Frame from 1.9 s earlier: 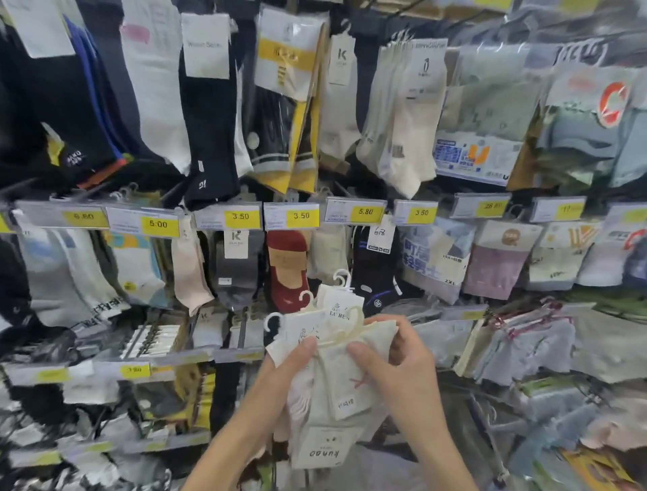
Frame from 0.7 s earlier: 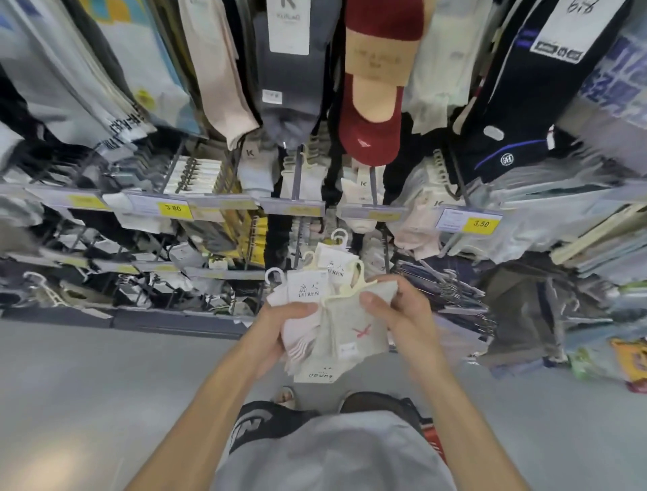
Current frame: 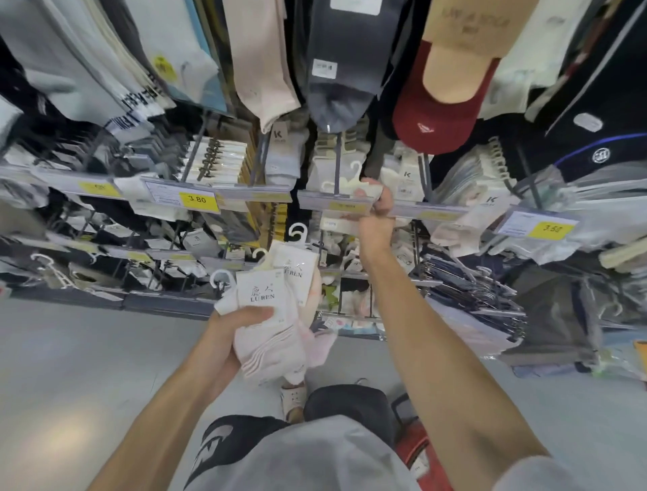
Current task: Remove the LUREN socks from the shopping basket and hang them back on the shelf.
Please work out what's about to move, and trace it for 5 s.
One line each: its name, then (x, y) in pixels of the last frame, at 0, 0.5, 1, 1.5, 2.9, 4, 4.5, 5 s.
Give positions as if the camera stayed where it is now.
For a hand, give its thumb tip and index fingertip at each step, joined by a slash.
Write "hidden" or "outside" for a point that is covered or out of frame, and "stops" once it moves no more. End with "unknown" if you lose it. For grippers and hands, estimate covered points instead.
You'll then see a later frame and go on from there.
cream socks with red bow: (347, 208) (331, 183) (296, 164) (296, 164) hidden hidden hidden hidden
pale pink ruffled LUREN socks: (268, 332) (235, 312) (242, 287) (305, 265) (422, 271) (557, 25) outside outside
peach LUREN socks: (298, 271) (282, 256) (297, 218) (304, 214) (377, 160) (435, 183) (483, 169) (510, 168)
left hand: (269, 317)/(281, 292) (246, 290)/(259, 269) (265, 255)/(277, 241) (240, 217)/(269, 213) (425, 180)/(437, 181) (507, 119)/(512, 101) (575, 80)/(562, 54) outside
right hand: (361, 197)/(367, 185) (342, 176)/(344, 168) (251, 269)/(274, 228) (328, 225)/(329, 201) (423, 222)/(423, 175) outside outside/(627, 5) (614, 36)/outside

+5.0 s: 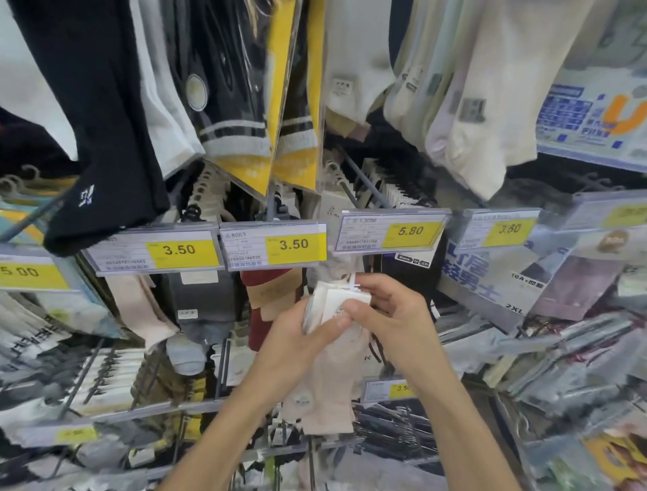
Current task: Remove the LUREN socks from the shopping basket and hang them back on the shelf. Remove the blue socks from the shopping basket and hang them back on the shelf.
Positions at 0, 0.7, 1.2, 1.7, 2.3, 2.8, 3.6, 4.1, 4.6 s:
peach LUREN socks: (333, 366) (344, 278) (344, 298) stops
left hand: (349, 312)/(353, 292) (308, 387)/(309, 365) outside outside outside outside outside unknown
right hand: (343, 300)/(345, 279) (355, 241)/(354, 242) outside outside outside outside outside unknown

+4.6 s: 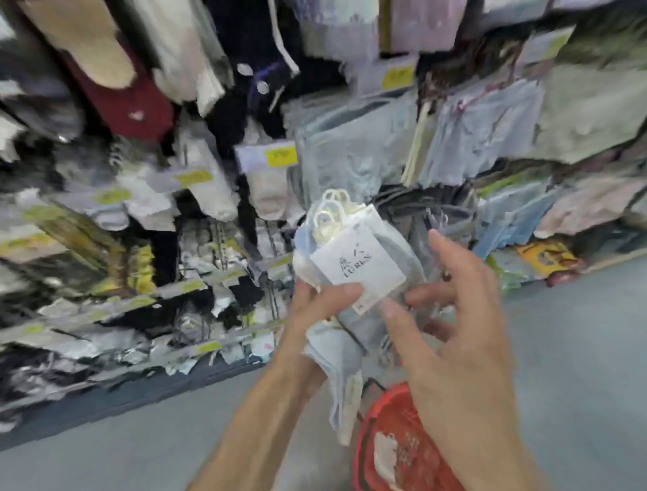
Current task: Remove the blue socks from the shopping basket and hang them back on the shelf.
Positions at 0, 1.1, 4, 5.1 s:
blue Mickey Mouse socks: (337, 370) outside outside hidden
blue and cream LUREN sock bunch: (366, 275) outside outside hidden

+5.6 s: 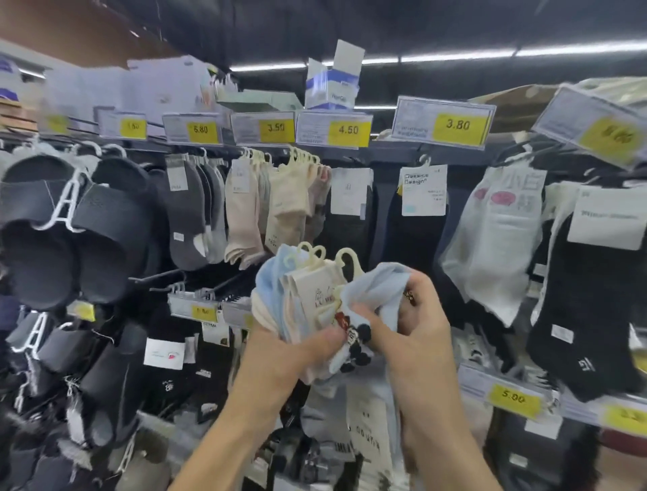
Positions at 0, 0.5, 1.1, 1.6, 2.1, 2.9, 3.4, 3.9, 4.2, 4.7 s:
blue Mickey Mouse socks: (372, 339) (374, 323) (286, 256) (293, 198) (240, 193) stops
blue and cream LUREN sock bunch: (313, 309) (325, 288) (223, 245) (185, 258) (172, 248) (167, 251) (179, 236) (164, 253) (173, 251) (234, 225)
light blue LUREN ankle socks: (273, 283) (292, 257) (197, 212) (164, 226) (152, 216) (154, 217) (169, 238) (156, 212) (164, 211) (154, 253)
left hand: (345, 334)/(332, 282) (352, 301)/(340, 264) (240, 244)/(223, 212) (188, 250)/(185, 227) (172, 242)/(178, 214) (148, 217)/(170, 208) (155, 238)/(160, 215) (158, 211)/(188, 213) (165, 206)/(189, 199) (158, 208)/(168, 202)
right hand: (349, 310)/(368, 277) (364, 267)/(375, 263) (285, 197)/(283, 200) (296, 147)/(304, 154) (207, 208)/(215, 194) (171, 240)/(182, 224) (171, 204)/(191, 188) (177, 215)/(187, 203) (185, 212)/(191, 200) (245, 178)/(246, 166)

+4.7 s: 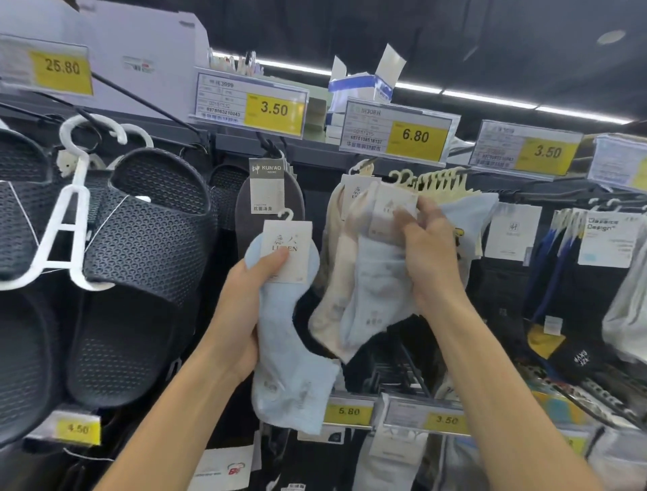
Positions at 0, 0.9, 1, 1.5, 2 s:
blue and cream LUREN sock bunch: (372, 271) (358, 200) stops
light blue LUREN ankle socks: (283, 329) (319, 342) (328, 338) (357, 258) (359, 261)
left hand: (288, 250)/(297, 239) (337, 255)/(351, 240) (346, 256)/(359, 241) (334, 315)/(336, 278) (328, 326)/(321, 279)
right hand: (401, 207)/(397, 190) (340, 243)/(341, 213) (347, 240)/(346, 219) (376, 169)/(380, 161) (371, 182)/(378, 156)

